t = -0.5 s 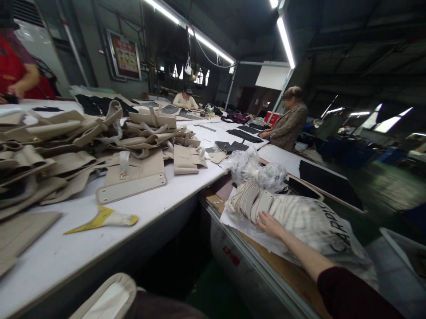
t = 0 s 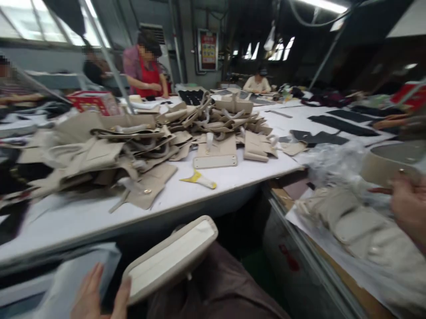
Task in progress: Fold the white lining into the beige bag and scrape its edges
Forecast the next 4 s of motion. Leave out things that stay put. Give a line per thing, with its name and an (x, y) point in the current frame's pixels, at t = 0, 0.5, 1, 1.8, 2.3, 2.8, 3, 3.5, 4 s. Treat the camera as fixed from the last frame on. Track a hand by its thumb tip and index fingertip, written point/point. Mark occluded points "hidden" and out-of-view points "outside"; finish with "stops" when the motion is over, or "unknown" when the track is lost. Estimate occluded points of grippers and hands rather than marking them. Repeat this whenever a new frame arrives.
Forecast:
beige handbag with white lining: hidden (169, 252) (172, 256) (169, 254) (174, 251) (175, 252) (176, 250) (173, 257) (167, 265)
beige base panel with metal studs: (394, 165) (176, 281) (173, 249) (169, 250) (175, 247) (179, 248) (178, 248) (174, 250) (166, 256)
right hand: (391, 177)/(387, 175) (210, 235)/(209, 241) (200, 217)/(211, 225) (199, 216)/(210, 224) (201, 218)/(212, 227) (206, 222)/(215, 229) (205, 222)/(214, 227) (204, 223)/(193, 222) (171, 248)/(165, 229)

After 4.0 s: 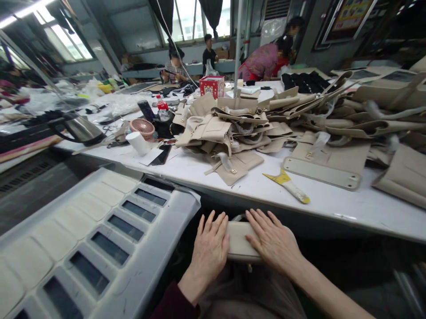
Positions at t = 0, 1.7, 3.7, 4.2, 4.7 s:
beige handbag with white lining: (244, 247) (251, 252) hidden hidden outside
beige base panel with metal studs: (244, 239) (250, 240) hidden hidden outside
left hand: (226, 236)/(229, 218) (217, 226)/(217, 226) unknown
right hand: (248, 235)/(246, 215) (282, 249)/(277, 243) unknown

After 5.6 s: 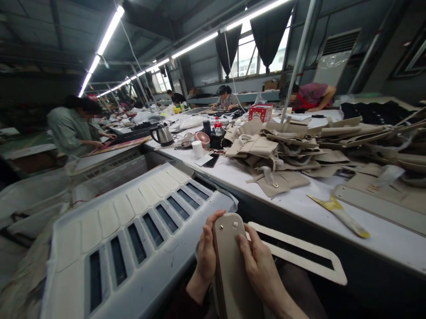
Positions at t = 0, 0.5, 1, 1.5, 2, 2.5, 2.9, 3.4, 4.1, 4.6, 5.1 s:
beige handbag with white lining: (228, 273) (228, 275) (227, 277) (229, 275) (235, 290) (236, 281) (234, 280) (231, 277) (231, 287) (223, 283) (197, 258)
beige base panel with metal studs: (233, 268) (233, 269) (233, 272) (234, 267) (243, 283) (241, 282) (238, 276) (237, 276) (236, 283) (230, 279) (200, 276)
left hand: (202, 226)/(219, 214) (212, 241)/(211, 214) (214, 237)/(219, 219) (223, 216)/(229, 217) (239, 236)/(237, 215) (224, 220)/(233, 217) (226, 224)/(228, 216) (228, 224)/(225, 217) (226, 223)/(225, 218) (221, 223)/(221, 221) (165, 244)/(158, 235)
right hand: (240, 237)/(237, 230) (237, 241)/(242, 220) (237, 253)/(239, 228) (240, 242)/(231, 242) (243, 267)/(235, 260) (252, 263)/(252, 263) (247, 260)/(252, 269) (243, 258)/(249, 264) (228, 232)/(225, 234) outside/(228, 285) (240, 298)/(237, 276)

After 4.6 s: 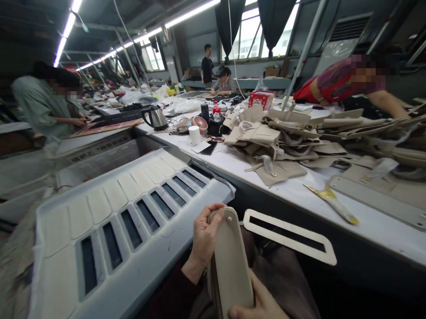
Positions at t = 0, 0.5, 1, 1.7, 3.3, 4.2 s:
beige handbag with white lining: (225, 268) (198, 244) (215, 279) (218, 261) (235, 270) (232, 280)
beige base panel with metal studs: (232, 264) (201, 262) (211, 276) (217, 259) (237, 265) (234, 274)
left hand: (223, 211)/(222, 208) (165, 231)/(156, 222) (204, 279)/(205, 256) (206, 238)/(208, 235) (232, 243)/(218, 209) (230, 227)/(231, 218)
right hand: (236, 311)/(228, 269) (241, 282)/(236, 260) (225, 249)/(228, 226) (223, 233)/(227, 233) (243, 230)/(242, 232) (240, 225)/(246, 233)

